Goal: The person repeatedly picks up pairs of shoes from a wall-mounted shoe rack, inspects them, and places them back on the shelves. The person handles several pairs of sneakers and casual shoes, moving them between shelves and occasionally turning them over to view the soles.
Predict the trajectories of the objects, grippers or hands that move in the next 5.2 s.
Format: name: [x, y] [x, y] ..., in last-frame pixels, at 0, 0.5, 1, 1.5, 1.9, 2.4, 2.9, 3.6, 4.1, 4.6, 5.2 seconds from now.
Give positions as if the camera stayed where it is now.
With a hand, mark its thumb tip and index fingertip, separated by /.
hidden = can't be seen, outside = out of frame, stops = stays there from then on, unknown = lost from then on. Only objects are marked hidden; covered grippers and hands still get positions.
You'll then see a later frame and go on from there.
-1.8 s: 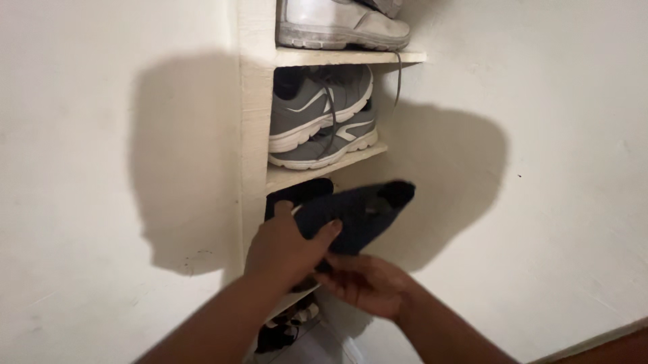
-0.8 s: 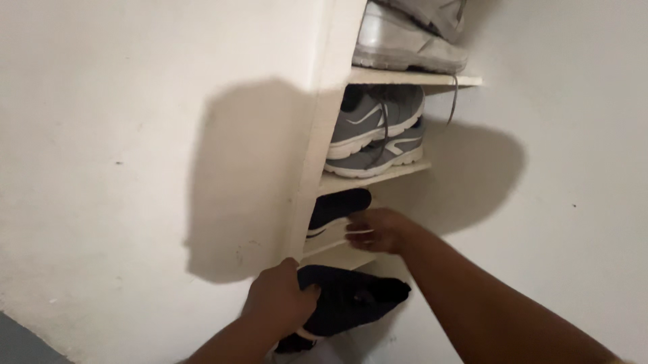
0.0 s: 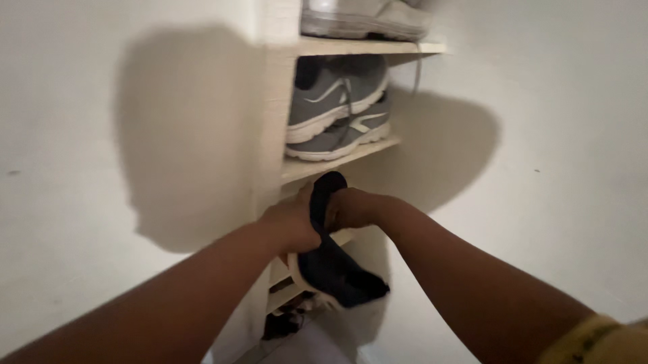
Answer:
navy slip-on shoe: [334, 273] [337, 285] [304, 302] [268, 281] [244, 321] [272, 326] [268, 321] [286, 323] [289, 325] [275, 326] [284, 321]
navy slip-on shoe: [324, 197] [384, 186] [352, 194] [412, 288] [339, 324] [391, 314] [373, 309] [380, 311] [393, 305] [371, 305] [374, 297]
grey lace-up sneaker: [336, 96] [336, 96] [336, 96] [341, 106] [357, 204] [307, 194] stops
grey lace-up sneaker: [342, 139] [342, 139] [342, 139] [342, 139] [342, 139] [342, 139] [330, 125] [367, 153] [347, 184] [330, 177] [325, 179]
left hand: [312, 243]/[304, 179] [332, 227]/[338, 209] [321, 263]/[338, 238] [332, 217]/[354, 221] [316, 255]/[327, 261] [316, 271]/[338, 271] [310, 270]/[332, 261] [317, 283]/[335, 279] [321, 280]/[342, 275] [304, 283]/[329, 274] [311, 279]/[337, 274]
right hand: [335, 232]/[330, 230] [348, 216]/[339, 214] [321, 125]/[314, 72] [356, 127]/[371, 111] [370, 217]/[376, 203] [317, 203]/[321, 198] [365, 132]/[367, 139] [400, 168]/[407, 164] [375, 192]/[377, 181] [349, 172]/[377, 154] [353, 163]/[348, 158]

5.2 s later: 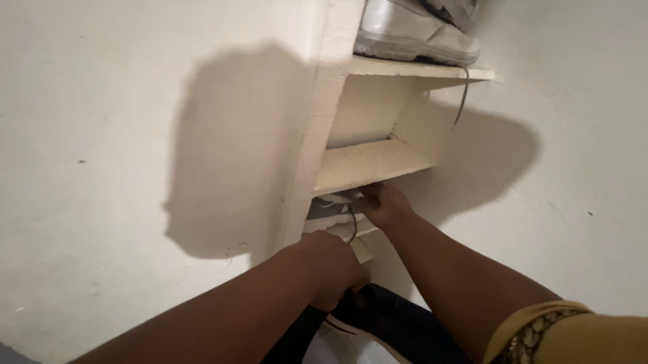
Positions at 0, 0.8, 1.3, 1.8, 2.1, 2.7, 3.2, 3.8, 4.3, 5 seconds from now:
navy slip-on shoe: [296, 339] [293, 341] [292, 341] [294, 299] [336, 221] [353, 262] [352, 242] [388, 167] [388, 135] [362, 126]
navy slip-on shoe: [400, 326] [406, 319] [410, 327] [436, 280] [461, 240] [388, 147] [365, 156] [367, 171] stops
grey lace-up sneaker: [349, 196] [347, 202] [353, 200] [369, 207] stops
left hand: [326, 296]/[352, 293] [333, 287]/[349, 284] [332, 290]/[348, 283] [333, 221]/[353, 215] [351, 154]/[364, 133] [311, 187]/[297, 173] [290, 192]/[270, 186] [322, 156]/[297, 165] [358, 149]/[312, 167] [320, 156]/[308, 151]
right hand: [369, 178]/[364, 174] [372, 204]/[365, 205] [369, 206]/[363, 216] [426, 258]/[412, 228] [443, 219]/[420, 217] [388, 147]/[389, 157] [361, 154]/[377, 186] [447, 162]/[416, 176] [422, 139]/[408, 143] [366, 132]/[375, 143]

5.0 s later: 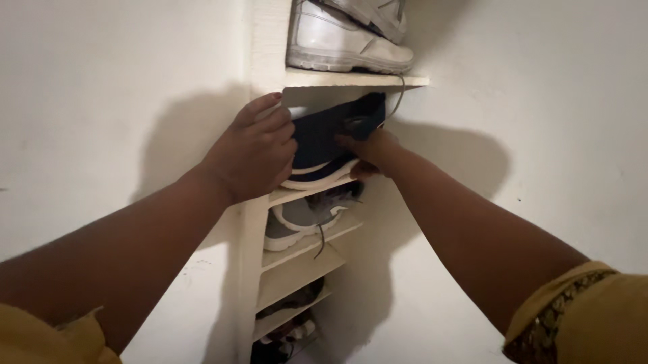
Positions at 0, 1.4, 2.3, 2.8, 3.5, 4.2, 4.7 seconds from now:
navy slip-on shoe: [334, 131] [332, 135] [332, 131] [366, 101] [325, 143] [342, 108] [323, 119]
left hand: [285, 162]/[273, 158] [286, 162]/[269, 154] [286, 154]/[264, 147] [277, 154]/[273, 131] [298, 178]/[300, 128] [302, 184]/[288, 120] [301, 171]/[287, 127]
right hand: [337, 137]/[349, 147] [317, 167]/[310, 154] [316, 166]/[311, 148] [389, 127]/[386, 120] [344, 148]/[344, 136] [339, 128]/[338, 121] [341, 113]/[329, 130]

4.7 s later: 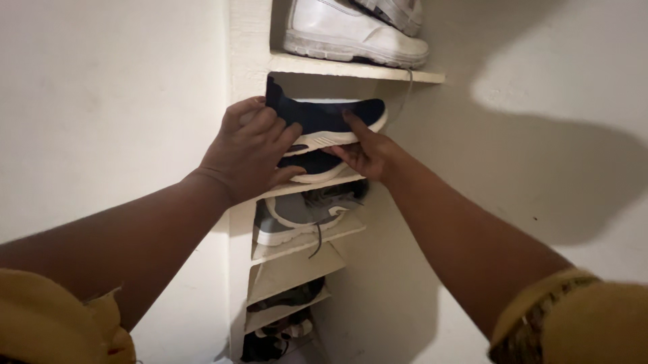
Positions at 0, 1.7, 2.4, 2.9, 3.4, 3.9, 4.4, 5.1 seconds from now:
navy slip-on shoe: [326, 121] [304, 120] stops
white leather shoe: [390, 13] outside outside outside outside outside outside outside
left hand: [304, 173]/[292, 129] [293, 188]/[298, 135] [294, 78]/[312, 25] [300, 32]/outside [307, 40]/outside [302, 26]/outside [303, 21]/outside [266, 10]/outside
right hand: [347, 116]/[336, 134] outside [361, 8]/outside outside outside outside outside [391, 14]/[401, 14]

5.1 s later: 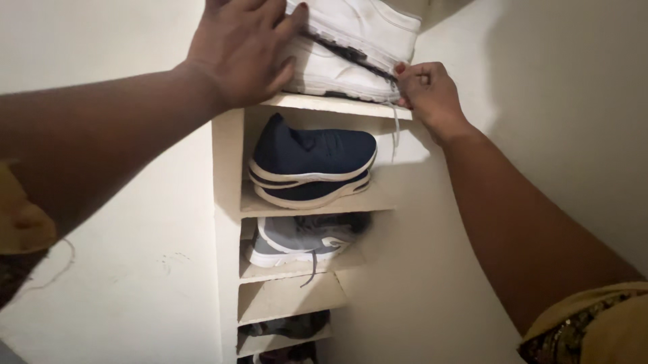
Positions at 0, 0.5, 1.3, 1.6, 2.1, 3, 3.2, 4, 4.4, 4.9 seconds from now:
grey lace-up sneaker: [289, 254] [289, 254] [289, 254] [289, 254] [289, 254] [289, 254] [289, 254] [299, 239] [300, 242] [291, 241]
grey lace-up sneaker: [312, 232] [312, 232] [312, 232] [312, 232] [307, 231] [346, 138] [342, 125] [372, 150] [384, 157] [375, 133]
white leather shoe: [359, 32] [362, 19] [343, 20] stops
left hand: [288, 60]/[292, 5] [290, 59]/[294, 13] [296, 68]/[300, 15] [307, 68]/[296, 37] [307, 72]/[299, 45] [316, 100]/[317, 64] [297, 99]/[316, 65] [314, 84]/[297, 52] [318, 86]/[301, 55] [310, 72]/[292, 48]
right hand: [397, 70]/[407, 71] [400, 26]/[420, 17] [392, 123]/[396, 135] [326, 233]/[331, 232] [330, 224]/[327, 237] [368, 141]/[355, 144] [362, 154]/[357, 143] [290, 258]/[278, 249] [275, 263]/[270, 260] [288, 256]/[301, 251]

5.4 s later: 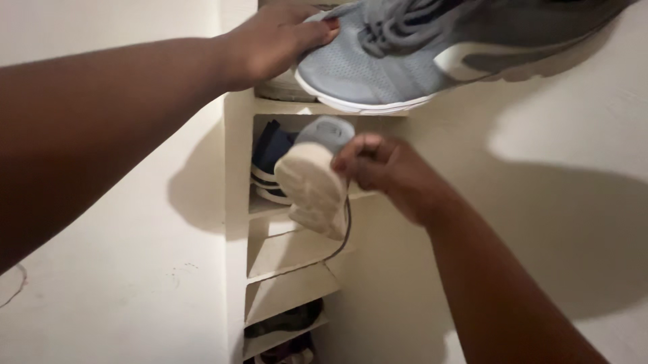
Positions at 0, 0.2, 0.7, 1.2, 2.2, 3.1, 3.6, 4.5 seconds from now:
navy slip-on shoe: [268, 155] [268, 155] [268, 155] [347, 148] [319, 251] [310, 239] stops
navy slip-on shoe: [271, 194] [271, 194] [271, 194] [271, 194] [271, 194] [328, 172] [327, 164] [355, 233]
grey lace-up sneaker: [316, 177] [318, 151] [287, 95] [292, 124] [245, 147] [268, 150] [260, 147] [259, 151]
grey lace-up sneaker: [446, 45] [410, 36] [390, 25] [371, 13] [353, 47] [334, 53] [337, 45] [339, 50]
left hand: [333, 26]/[330, 38] [338, 15]/[344, 47] outside/[333, 17] outside/[319, 13] [276, 13]/[293, 34] [274, 22]/[300, 42] [263, 9]/[300, 26] [262, 6]/[293, 30]
right hand: [343, 165]/[344, 168] [359, 102]/[359, 110] [353, 113]/[349, 110] [307, 136]/[280, 154] [316, 261]/[318, 244] [333, 170]/[344, 159] [303, 209]/[304, 178] [359, 285]/[362, 257]

